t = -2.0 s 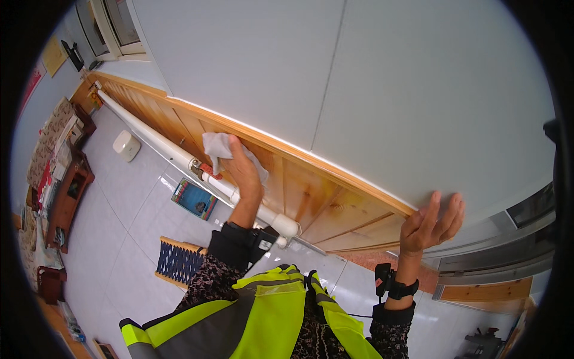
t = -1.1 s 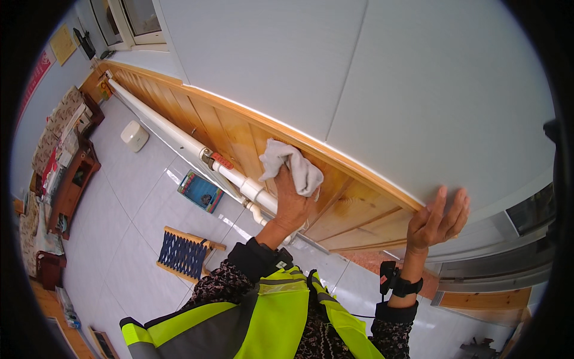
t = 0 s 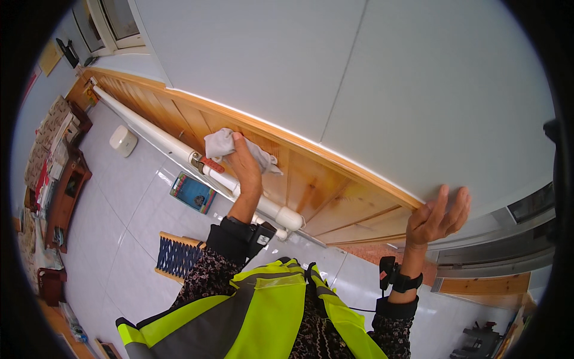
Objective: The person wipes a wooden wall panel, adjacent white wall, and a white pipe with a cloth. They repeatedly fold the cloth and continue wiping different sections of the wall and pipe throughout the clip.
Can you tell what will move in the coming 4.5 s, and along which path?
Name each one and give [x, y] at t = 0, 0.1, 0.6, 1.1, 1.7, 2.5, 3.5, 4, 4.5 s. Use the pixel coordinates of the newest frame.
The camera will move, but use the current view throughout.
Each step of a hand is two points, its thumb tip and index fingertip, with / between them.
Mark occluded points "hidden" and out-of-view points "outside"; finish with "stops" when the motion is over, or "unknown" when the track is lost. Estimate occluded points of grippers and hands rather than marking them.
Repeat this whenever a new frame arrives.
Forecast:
light grey cleaning cloth: [239, 149] [251, 156] [323, 186] [302, 177] [294, 195] [339, 231] [377, 204] [360, 201] [355, 216]
left hand: [235, 134]/[230, 131] [255, 143]/[247, 138] [359, 206]/[344, 181] [328, 195]/[303, 169] [284, 196]/[292, 180] [353, 252]/[349, 226] [312, 170]/[329, 149] [295, 149]/[301, 133] [296, 152]/[292, 131]
right hand: [437, 205]/[443, 184] [436, 204]/[442, 183] [435, 202]/[439, 181] [434, 197]/[440, 179] [374, 229]/[371, 214] [324, 260]/[356, 229] [363, 210]/[376, 209] [345, 204]/[362, 199] [344, 227]/[339, 212]

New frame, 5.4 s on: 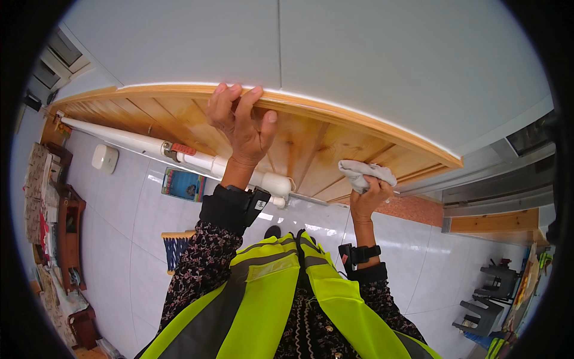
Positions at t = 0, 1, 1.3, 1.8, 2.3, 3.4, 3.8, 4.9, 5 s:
light grey cleaning cloth: [366, 174] [330, 150] [328, 175] [345, 212] [403, 174] [334, 198] [332, 197] [300, 206] [306, 206]
left hand: [273, 111]/[259, 89] [275, 111]/[262, 90] [273, 111]/[260, 90] [270, 113]/[251, 87] [267, 110]/[252, 87] [270, 109]/[256, 86] [272, 112]/[260, 88] [294, 198]/[295, 179] [300, 215]/[297, 178]
right hand: [359, 182]/[362, 176] [315, 158]/[304, 149] [321, 185]/[311, 175] [347, 207]/[352, 200] [392, 175]/[413, 180] [350, 198]/[346, 184] [348, 195]/[340, 175] [325, 193]/[312, 194] [334, 189]/[319, 189]

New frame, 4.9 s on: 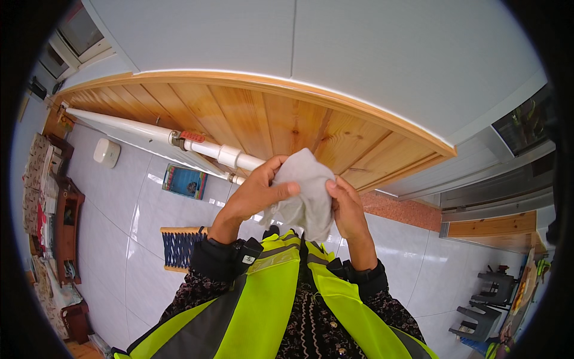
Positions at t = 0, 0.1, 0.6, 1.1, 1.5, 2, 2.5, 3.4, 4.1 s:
light grey cleaning cloth: [304, 192] [310, 192] [338, 176] [252, 159] [162, 59] [296, 59] [168, 28] outside outside
left hand: [299, 182]/[299, 166] [304, 199]/[302, 166] [282, 190]/[279, 156] [244, 145]/[243, 128] [182, 46]/[164, 44] [333, 85]/[339, 51] [203, 33]/[179, 6] outside outside
right hand: [328, 180]/[315, 182] [336, 176]/[322, 177] [344, 182]/[346, 165] [376, 161]/[383, 142] [381, 134]/[390, 117] [385, 134]/[392, 119] [382, 134]/[389, 120] stops

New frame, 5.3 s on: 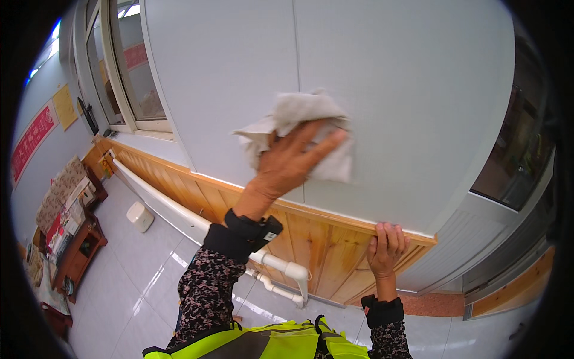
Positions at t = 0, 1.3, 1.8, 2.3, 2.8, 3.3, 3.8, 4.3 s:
light grey cleaning cloth: [300, 135] [397, 165] [250, 60] [311, 44] [436, 168] [350, 131] [193, 120] [278, 125]
left hand: [309, 153]/[340, 133] [395, 182]/[442, 173] [281, 74]/[278, 30] [360, 52]/[345, 3] [433, 190]/[476, 178] [354, 158]/[397, 138] [191, 95]/[179, 94] [317, 135]/[296, 93]

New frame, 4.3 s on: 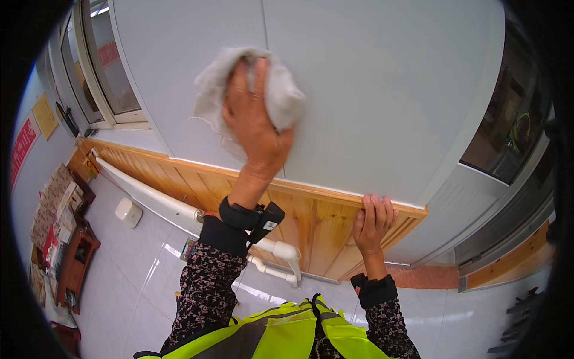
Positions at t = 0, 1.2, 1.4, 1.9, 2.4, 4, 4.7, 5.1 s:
light grey cleaning cloth: [248, 97] [258, 204] [262, 208] [221, 201] [291, 222] [310, 260] [388, 257] [371, 228]
left hand: [291, 105]/[265, 62] [288, 201]/[254, 192] [285, 218]/[268, 195] [222, 186]/[211, 183] [294, 215]/[280, 201] [305, 238]/[313, 236] [307, 263]/[313, 250] [295, 264]/[301, 254]
right hand: [362, 211]/[364, 197] [369, 211]/[373, 196] [369, 211]/[375, 196] [369, 212]/[376, 197] [367, 212]/[374, 197] [325, 269]/[339, 246] [389, 259]/[412, 245] [359, 233]/[373, 216]

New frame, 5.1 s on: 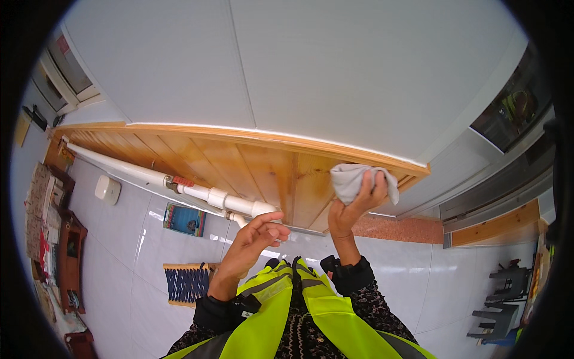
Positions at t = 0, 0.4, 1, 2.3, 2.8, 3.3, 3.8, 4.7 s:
light grey cleaning cloth: [362, 184] [347, 195] [309, 171] [276, 195] [220, 195] [252, 199] [223, 187] [219, 203]
left hand: [277, 231]/[283, 216] [284, 233]/[289, 219] [261, 236]/[267, 222] [225, 213]/[223, 197] [215, 218]/[207, 198] [213, 218]/[208, 196] [184, 214]/[175, 196] [193, 189]/[183, 166]
right hand: [348, 189]/[365, 170] [334, 207]/[318, 193] [299, 176]/[287, 166] [282, 210]/[264, 189] [235, 205]/[221, 186] [260, 209]/[253, 188] [224, 188]/[219, 176] [220, 216]/[205, 206]

